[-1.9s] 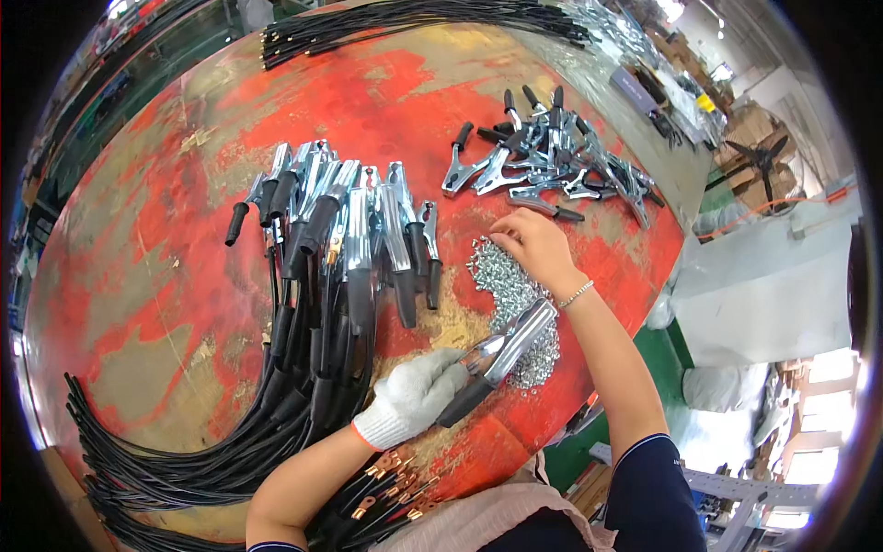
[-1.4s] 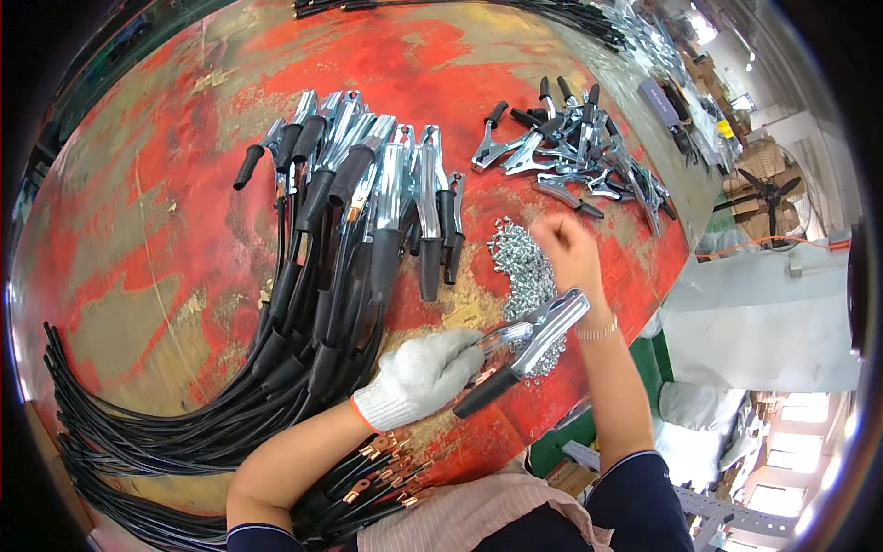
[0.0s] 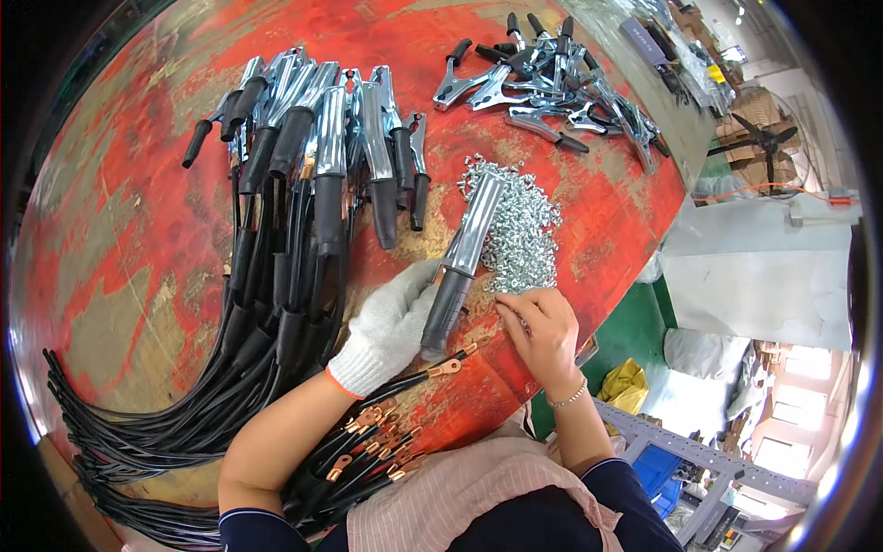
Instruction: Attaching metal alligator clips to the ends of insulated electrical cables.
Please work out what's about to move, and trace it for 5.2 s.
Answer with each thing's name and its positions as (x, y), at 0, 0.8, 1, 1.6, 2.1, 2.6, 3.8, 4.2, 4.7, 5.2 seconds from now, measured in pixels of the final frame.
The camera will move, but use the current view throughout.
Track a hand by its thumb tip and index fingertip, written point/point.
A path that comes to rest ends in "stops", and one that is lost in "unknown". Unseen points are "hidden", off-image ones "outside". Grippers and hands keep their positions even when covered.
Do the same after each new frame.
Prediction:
silver alligator clip with black grip: (465, 255) (493, 263) (496, 261) (501, 262) (498, 264) (496, 260) (225, 155) (271, 118) stops
silver alligator clip with black grip: hidden hidden hidden hidden hidden hidden hidden (646, 127) (698, 167) (638, 333)
black cable with copper lug: hidden hidden hidden hidden hidden hidden (262, 369) (270, 370) (307, 345) (307, 345)
black cable with copper lug: hidden hidden hidden hidden hidden hidden hidden hidden (328, 385) (329, 362)
left hand: (444, 287)/(454, 275) (444, 300)/(445, 272) (446, 301)/(451, 277) (449, 302)/(451, 276) (443, 302)/(447, 270) (443, 300)/(449, 276) (254, 236)/(239, 212) (273, 373)/(254, 333) (388, 361)/(377, 341) (407, 335)/(408, 338)
right hand: (505, 311)/(506, 302) (494, 304)/(502, 297) (475, 289)/(482, 277) (465, 287)/(470, 275) (455, 293)/(466, 282) (465, 303)/(459, 280) (609, 203)/(634, 175) (632, 141)/(632, 122) (697, 202)/(705, 192) (657, 326)/(637, 299)

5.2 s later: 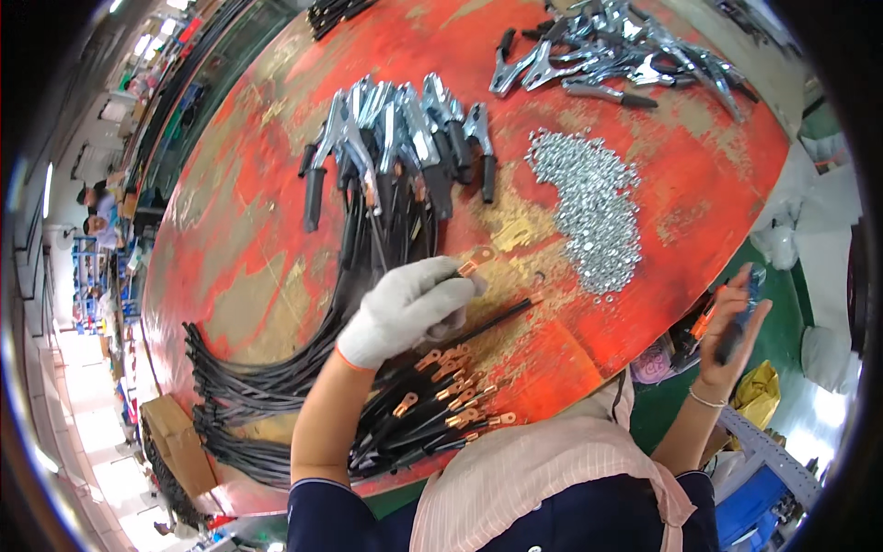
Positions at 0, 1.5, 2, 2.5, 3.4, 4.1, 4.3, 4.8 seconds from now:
silver alligator clip with black grip: (742, 310) (613, 308) (595, 278) (592, 250) (620, 314) (508, 194) (527, 205) (570, 223)
black cable with copper lug: (400, 306) (461, 331) (469, 308) (481, 297) (479, 325) (457, 288) (465, 286) (475, 298)
left hand: (465, 287)/(474, 293) (533, 311)/(524, 309) (532, 284)/(537, 277) (535, 268)/(544, 267) (543, 308)/(552, 310) (496, 235)/(515, 225) (502, 239)/(521, 231) (520, 258)/(530, 238)
right hand: (763, 302)/(739, 269) (632, 321)/(622, 268) (621, 258)/(602, 230) (553, 184)/(557, 176) (587, 293)/(585, 236) (576, 264)/(577, 254) (573, 265)/(574, 255) (559, 255)/(564, 241)

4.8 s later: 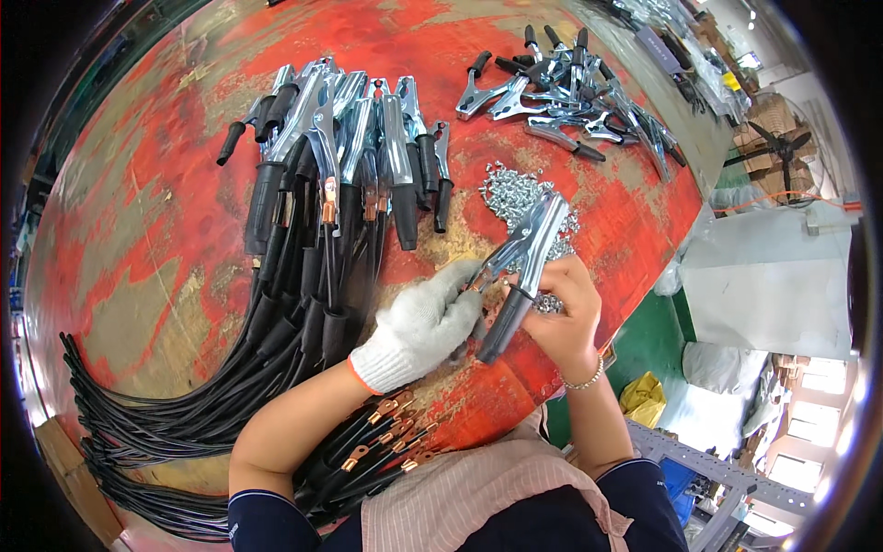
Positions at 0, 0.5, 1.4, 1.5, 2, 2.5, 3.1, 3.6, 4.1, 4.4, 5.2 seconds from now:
silver alligator clip with black grip: (527, 265) (532, 271) (532, 269) (532, 269) (531, 272) (526, 271) (524, 269) (492, 220) (481, 233) stops
silver alligator clip with black grip: (564, 139) (564, 139) (564, 139) (564, 139) (564, 139) (564, 139) (564, 139) (564, 139) (576, 120) (624, 204) (564, 349)
black cable with copper lug: (418, 335) (417, 337) (417, 335) (417, 336) (417, 336) (414, 338) (412, 339) (388, 315) (416, 313) stops
left hand: (476, 297)/(478, 274) (472, 303)/(474, 272) (474, 301)/(475, 274) (472, 301)/(477, 273) (472, 300)/(479, 275) (471, 303)/(475, 271) (471, 302)/(473, 275) (437, 274)/(429, 235) (447, 352)/(434, 343) (471, 362)/(459, 346) (480, 349)/(461, 354)
right hand: (509, 294)/(521, 282) (489, 291)/(497, 279) (486, 292)/(498, 276) (484, 291)/(498, 276) (482, 293)/(496, 279) (481, 291)/(493, 276) (495, 307)/(498, 291) (552, 171)/(561, 141) (576, 126)/(582, 100) (677, 226)/(660, 206) (610, 334)/(594, 304)

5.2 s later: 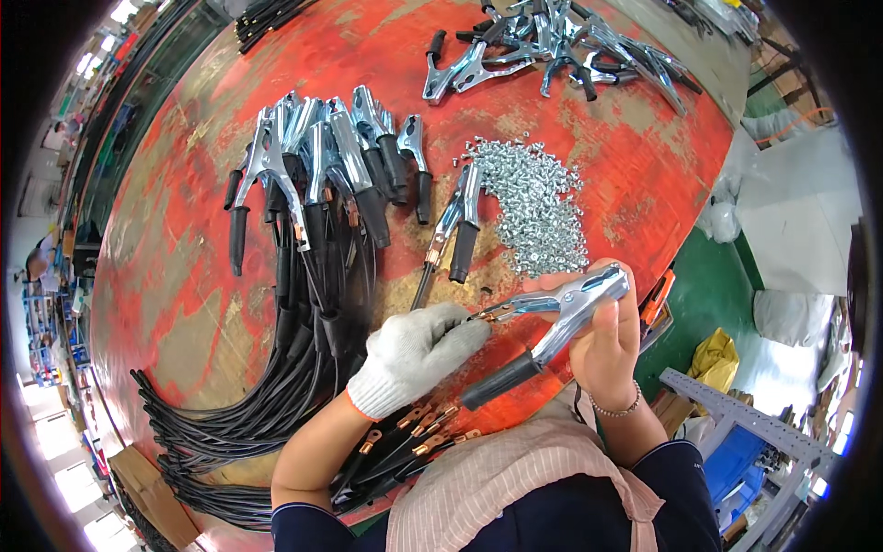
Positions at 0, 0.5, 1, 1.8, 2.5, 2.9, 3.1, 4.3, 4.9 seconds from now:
silver alligator clip with black grip: (559, 323) (559, 322) (549, 306) (554, 311) (561, 320) (559, 324) (562, 332) (508, 253) (502, 264)
black cable with copper lug: (404, 359) (405, 360) (419, 346) (421, 350) (420, 353) (419, 355) (420, 357) (408, 341) (401, 342)
left hand: (476, 330)/(466, 336) (475, 331)/(462, 329) (485, 318)/(490, 306) (484, 321)/(493, 310) (481, 326)/(491, 311) (483, 329)/(493, 312) (478, 329)/(483, 294) (452, 296)/(465, 267) (446, 301)/(453, 268)
right hand: (606, 301)/(590, 268) (605, 301)/(589, 268) (578, 216)/(564, 200) (509, 229)/(513, 223) (513, 304)/(509, 297) (515, 305)/(512, 312) (523, 304)/(512, 318) (523, 277)/(526, 269) (462, 289)/(463, 276)

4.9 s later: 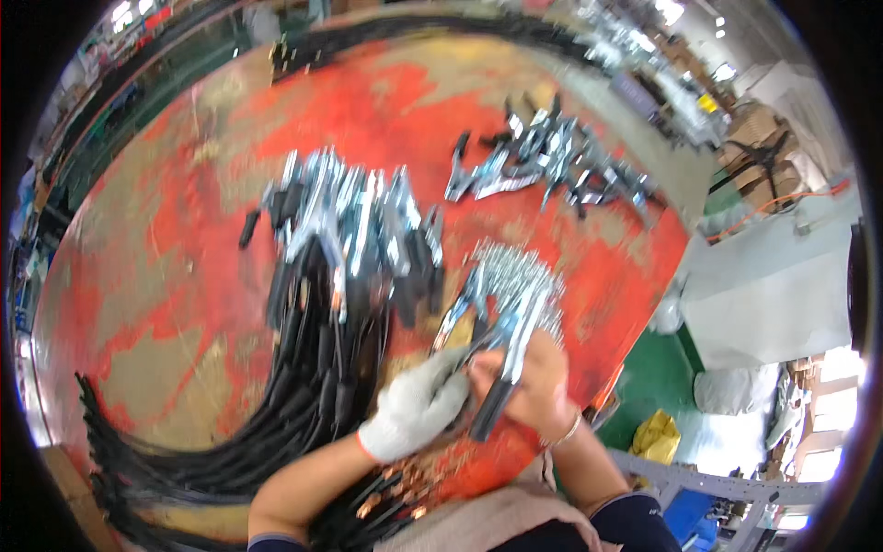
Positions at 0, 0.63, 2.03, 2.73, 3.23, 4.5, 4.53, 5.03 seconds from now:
silver alligator clip with black grip: (513, 352) (489, 340) (489, 337) (465, 329) (476, 325) (462, 336) stops
black cable with copper lug: (414, 411) (405, 394) (407, 393) (389, 400) (400, 400) (390, 411) stops
left hand: (458, 378)/(462, 350) (452, 361)/(462, 342) (455, 362)/(461, 338) (443, 357)/(444, 332) (445, 359)/(441, 332) (433, 359)/(436, 338) stops
right hand: (476, 369)/(483, 359) (471, 361)/(482, 349) (466, 362)/(475, 347) (457, 357)/(467, 340) (460, 353)/(472, 343) (456, 362)/(467, 352) (455, 363)/(468, 352) (458, 369)/(476, 356)

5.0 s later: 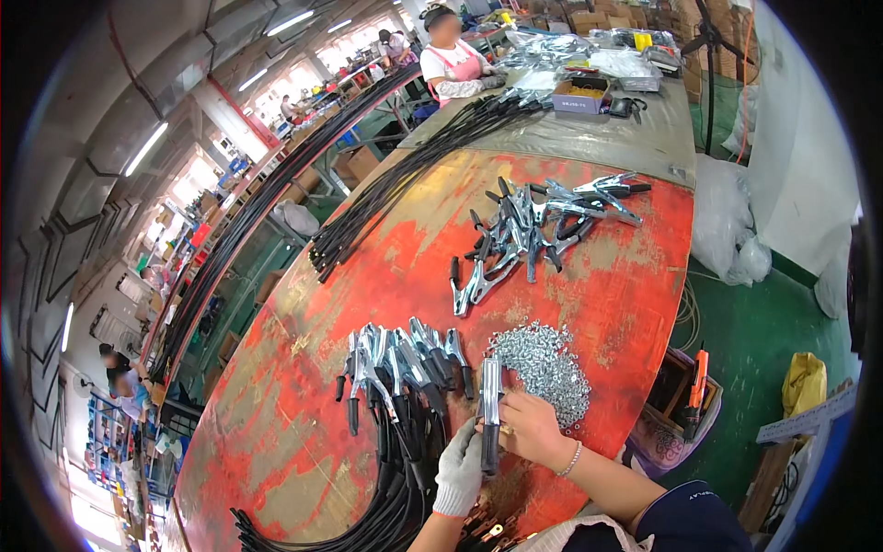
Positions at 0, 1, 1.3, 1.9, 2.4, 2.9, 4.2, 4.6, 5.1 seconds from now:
silver alligator clip with black grip: (364, 375) (364, 375) (364, 375) (364, 375) (364, 375) (364, 375) (405, 342) (369, 362) (353, 372)
silver alligator clip with black grip: (499, 378) (499, 378) (499, 378) (499, 378) (499, 378) (499, 378) (499, 378) (467, 423) (465, 422)
silver alligator clip with black grip: (490, 411) (491, 414) (484, 413) (500, 411) (502, 409) (530, 387) (461, 424) (478, 427) (478, 427)
black cable with copper lug: hidden hidden hidden hidden hidden (443, 490) (443, 490) (411, 499) (404, 494)
black cable with copper lug: (458, 477) (457, 480) (452, 479) (465, 484) (467, 482) (468, 487) (388, 512) (411, 499) (411, 499)
bundle of black cables with clips: (403, 469) (403, 469) (403, 469) (403, 469) (403, 469) (403, 469) (400, 472) (383, 471) (366, 461)
left hand: (478, 437)/(481, 421) (475, 439)/(476, 424) (471, 435)/(472, 417) (477, 439)/(474, 419) (476, 438)/(474, 417) (384, 473)/(375, 453) (285, 503)/(264, 512) (279, 501)/(266, 513) (312, 429)/(315, 436)
right hand: (492, 434)/(498, 420) (494, 434)/(499, 421) (494, 436)/(496, 426) (495, 435)/(485, 424) (507, 432)/(509, 420) (517, 396)/(509, 376) (465, 408)/(462, 385) (487, 399)/(489, 358) (627, 397)/(640, 372)

